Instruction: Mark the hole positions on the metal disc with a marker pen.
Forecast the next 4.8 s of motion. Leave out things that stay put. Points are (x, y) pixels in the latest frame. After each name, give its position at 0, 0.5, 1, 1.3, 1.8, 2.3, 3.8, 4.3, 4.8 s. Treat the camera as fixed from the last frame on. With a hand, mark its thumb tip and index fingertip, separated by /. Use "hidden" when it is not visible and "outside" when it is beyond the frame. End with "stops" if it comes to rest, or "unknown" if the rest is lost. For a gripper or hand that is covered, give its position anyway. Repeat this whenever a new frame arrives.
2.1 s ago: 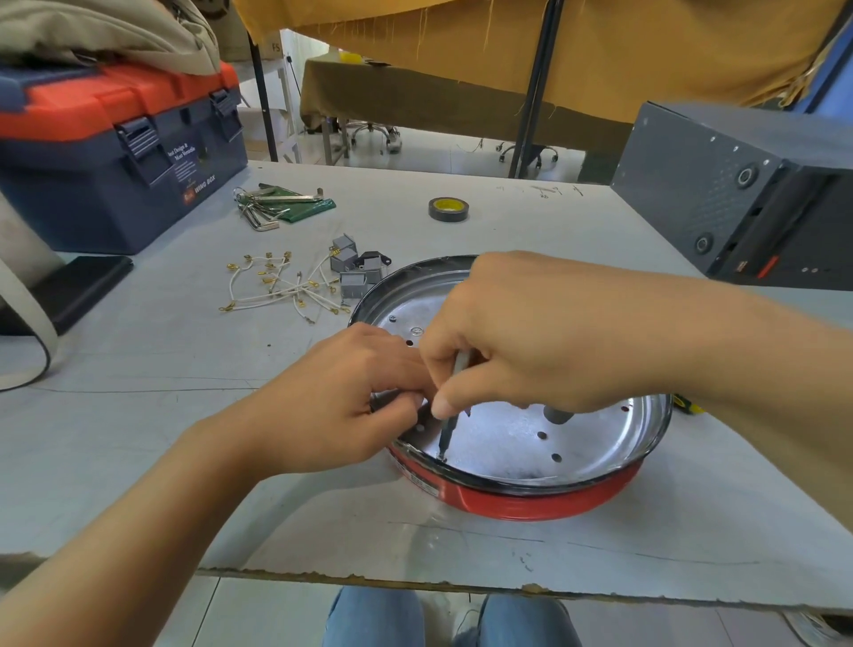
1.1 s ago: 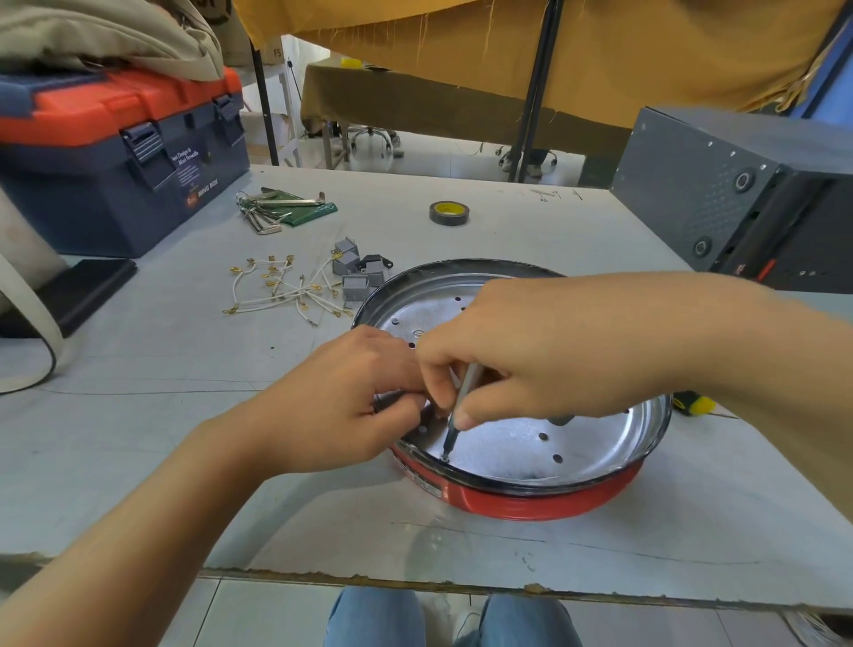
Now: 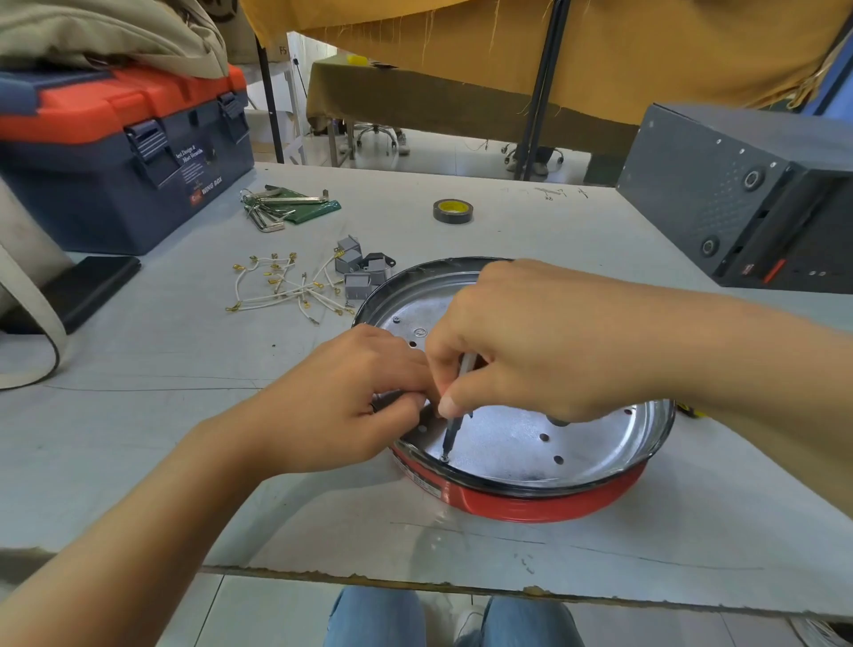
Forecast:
silver pen-shaped screwdriver: (460, 392) (466, 401) (461, 398) (462, 400) (501, 402) (522, 369) (557, 331) (593, 285) (621, 306)
small silver screw: hidden hidden hidden hidden hidden hidden (390, 253) (522, 304) (571, 339)
left hand: (416, 391)/(434, 421) (420, 385)/(428, 415) (416, 389)/(431, 419) (415, 392)/(433, 422) (421, 391)/(454, 415) (344, 305)/(368, 293) (383, 253)/(392, 249) (521, 302)/(505, 285) (611, 452)/(562, 394)
right hand: (420, 408)/(454, 411) (451, 410)/(474, 409) (422, 421)/(462, 409) (423, 407)/(465, 408) (480, 400)/(507, 418) (496, 396)/(539, 401) (512, 344)/(525, 357) (523, 299)/(521, 298) (573, 328)/(579, 330)

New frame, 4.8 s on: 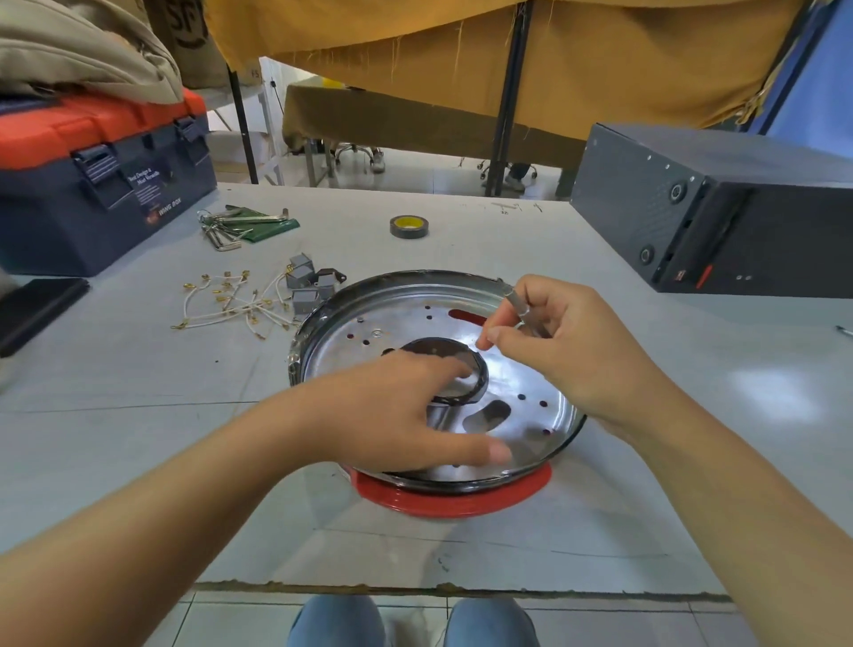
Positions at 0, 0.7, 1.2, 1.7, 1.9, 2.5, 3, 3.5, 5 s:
round perforated metal disc with red base: (437, 383) (442, 388) (476, 385) (482, 396) (487, 406) (490, 410) (487, 409) (480, 407) (487, 409)
silver pen-shaped screwdriver: (525, 312) (518, 339) (488, 384) (447, 397) (444, 389) (441, 392) (438, 370) (381, 398) (380, 393)
small silver screw: (482, 344) (489, 370) hidden hidden hidden hidden hidden (373, 449) (373, 454)
left hand: (509, 449)/(482, 397) (409, 503)/(496, 403) (364, 453)/(417, 425) (388, 352)/(405, 321) (363, 319)/(344, 309) (360, 351)/(368, 359) (358, 350)/(353, 353) (357, 349)/(353, 368) (356, 353)/(347, 376)
right hand: (484, 335)/(488, 336) (485, 374)/(480, 369) (467, 401)/(468, 413) (432, 420)/(447, 435) (425, 416)/(442, 428) (417, 414)/(439, 433) (420, 386)/(433, 400) (376, 447)/(366, 445) (377, 410)/(364, 394)

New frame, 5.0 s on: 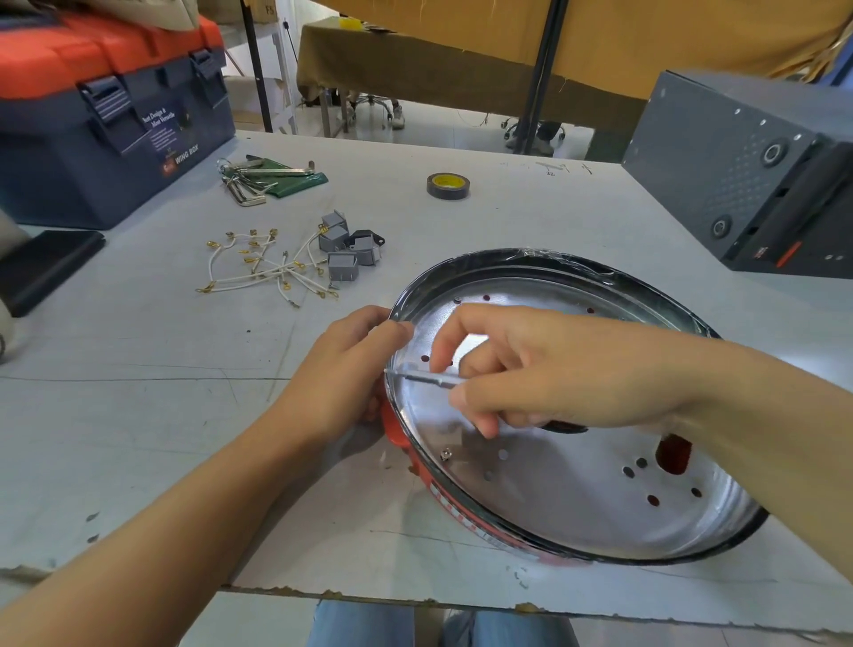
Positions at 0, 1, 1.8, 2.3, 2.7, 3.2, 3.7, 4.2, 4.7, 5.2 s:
silver pen-shaped screwdriver: (453, 383) (487, 378) (480, 382) (472, 386) (475, 386) (467, 394) (466, 388) (475, 388) (462, 390) (476, 390)
right hand: (451, 404)/(434, 383) (455, 363)/(459, 411) (455, 408)/(467, 398) (418, 395)/(484, 392) (460, 411)/(462, 403) (461, 419)/(474, 410) (447, 415)/(430, 396) (456, 403)/(465, 393) (406, 385)/(486, 388) (441, 411)/(468, 411)

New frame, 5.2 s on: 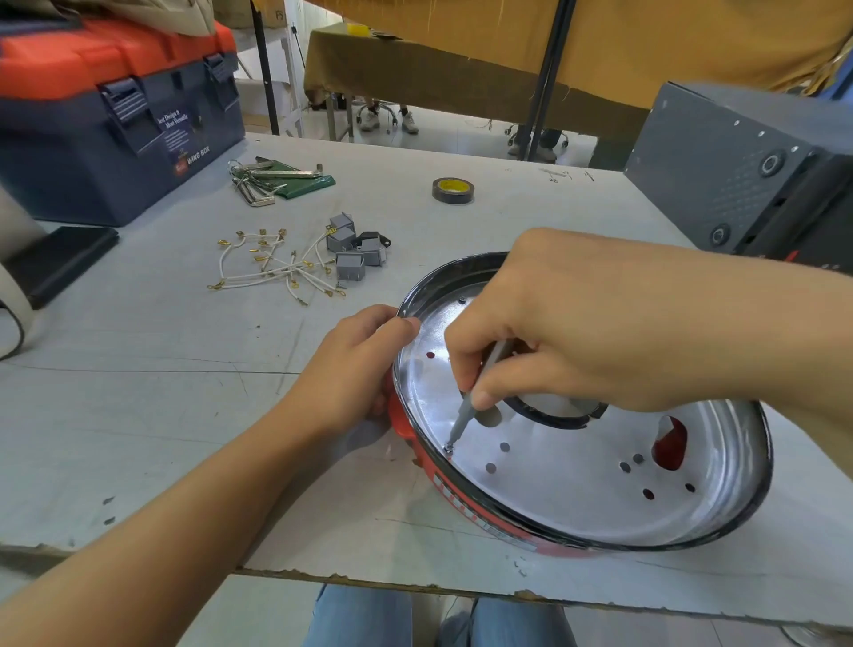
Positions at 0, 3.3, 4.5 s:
silver pen-shaped screwdriver: (480, 383) (459, 387) (464, 395)
left hand: (414, 327)/(421, 345) (420, 338)/(409, 362) (421, 350)/(414, 349)
right hand: (447, 402)/(472, 402) (428, 389)/(445, 385) (441, 383)/(456, 398)

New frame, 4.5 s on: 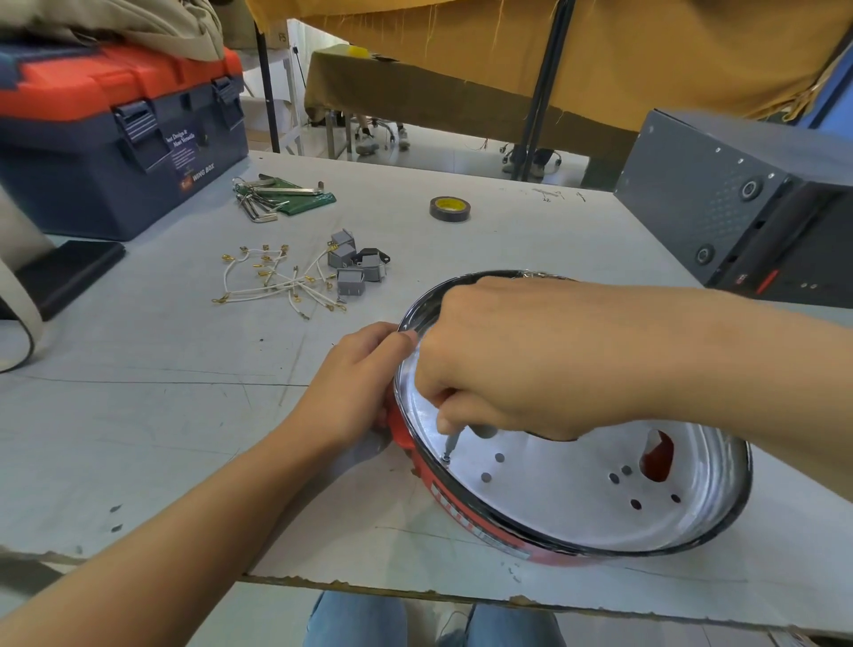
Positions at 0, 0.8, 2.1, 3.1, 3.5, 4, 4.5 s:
round perforated metal disc with red base: (568, 414) (564, 412) (554, 400) (578, 400) (579, 401) (519, 380) (495, 373)
silver pen-shaped screwdriver: (461, 407) (466, 405) (534, 376) (545, 374) (542, 376) (487, 359) (463, 357)
small silver screw: (445, 460) (446, 463) (432, 404) stops
left hand: (420, 363)/(414, 363) (417, 353)/(421, 363) (408, 326)/(427, 341) (375, 338)/(377, 297) (393, 355)/(399, 318) (346, 308)/(350, 282) (323, 307)/(338, 313)
right hand: (440, 395)/(454, 409) (442, 410)/(479, 421) (503, 411)/(542, 421) (520, 403)/(552, 413) (518, 409)/(550, 422) (466, 387)/(501, 396) (439, 378)/(474, 390)

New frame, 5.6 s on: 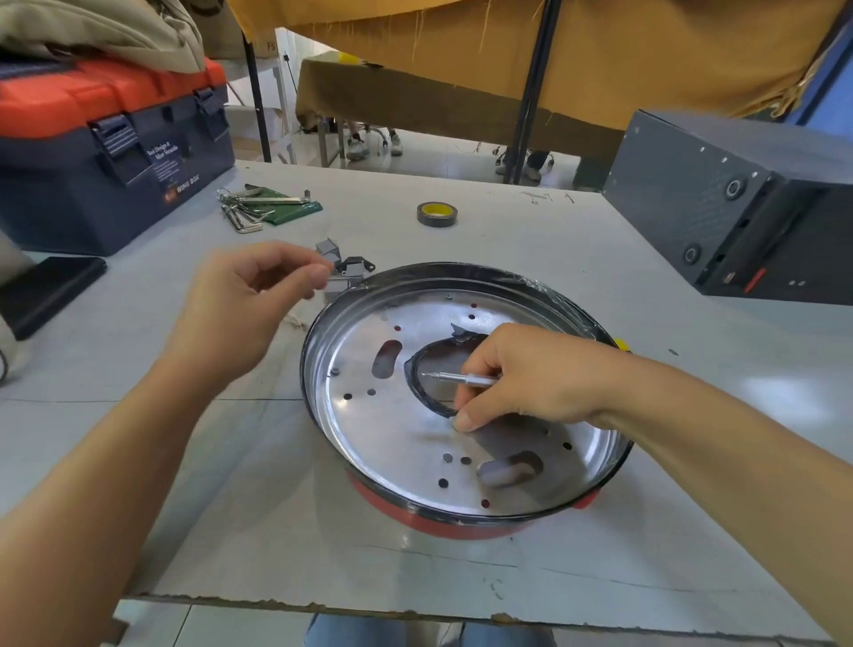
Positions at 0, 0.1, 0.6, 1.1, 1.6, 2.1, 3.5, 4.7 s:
silver pen-shaped screwdriver: (472, 380) (467, 383) (511, 400) (485, 381) (471, 376) (473, 373) (484, 407) (460, 415)
small silver screw: (333, 272) (364, 285) (463, 444) (462, 498) (455, 503) hidden (443, 491) (441, 495)
left hand: (325, 267)/(334, 265) (359, 280)/(371, 270) (454, 438)/(475, 440) (469, 487)/(477, 493) (470, 499)/(461, 499) (464, 487)/(458, 495) (440, 491)/(452, 487) (443, 489)/(444, 483)
right hand: (441, 425)/(460, 422) (436, 421)/(458, 424) (487, 440)/(472, 417) (454, 418)/(477, 423) (449, 413)/(468, 421) (449, 406)/(465, 416) (448, 399)/(473, 428) (438, 434)/(448, 422)

